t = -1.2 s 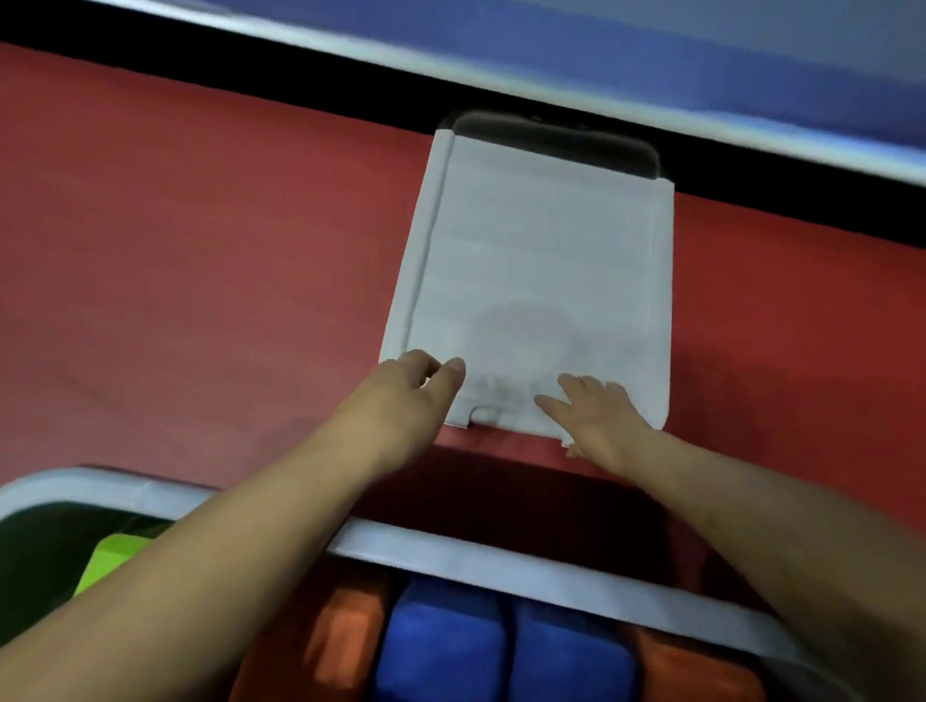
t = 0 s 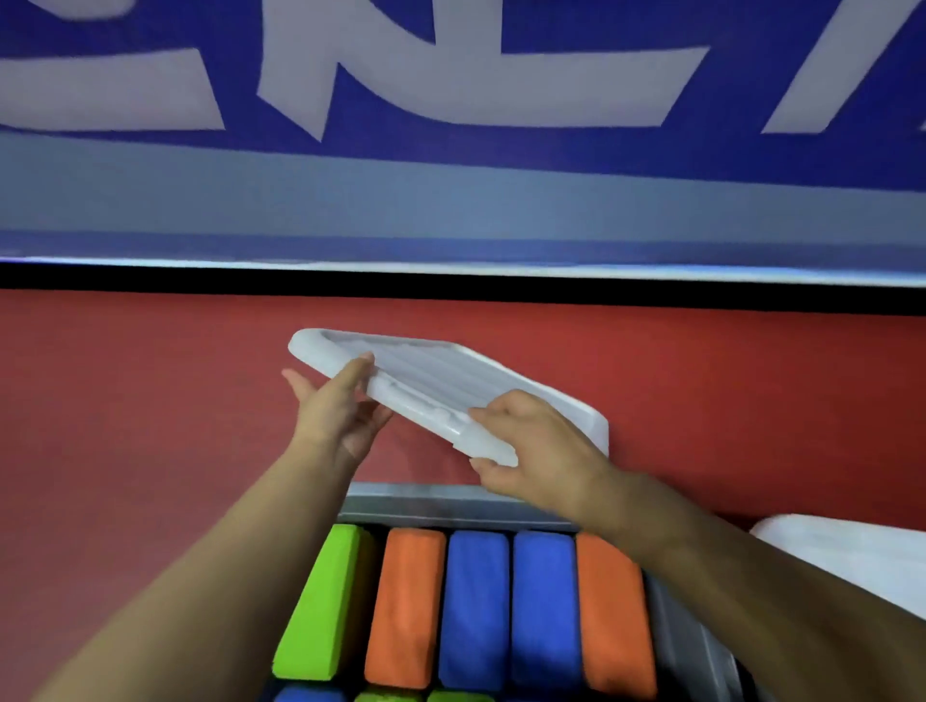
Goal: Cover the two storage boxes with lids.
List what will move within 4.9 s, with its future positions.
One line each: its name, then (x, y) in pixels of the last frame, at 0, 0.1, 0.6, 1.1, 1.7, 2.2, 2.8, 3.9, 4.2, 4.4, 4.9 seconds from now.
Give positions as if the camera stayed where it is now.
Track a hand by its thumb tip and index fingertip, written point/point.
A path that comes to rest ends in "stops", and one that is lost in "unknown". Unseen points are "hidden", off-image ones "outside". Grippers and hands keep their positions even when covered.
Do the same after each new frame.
white plastic box lid: (451, 391) (444, 430) outside outside outside outside outside outside outside outside outside
left hand: (374, 358)/(302, 370) (357, 388)/(263, 367) outside outside outside outside outside outside/(160, 690) outside/(153, 687) outside outside
right hand: (470, 457)/(464, 400) (455, 502)/(451, 434) outside outside outside outside outside outside outside outside outside

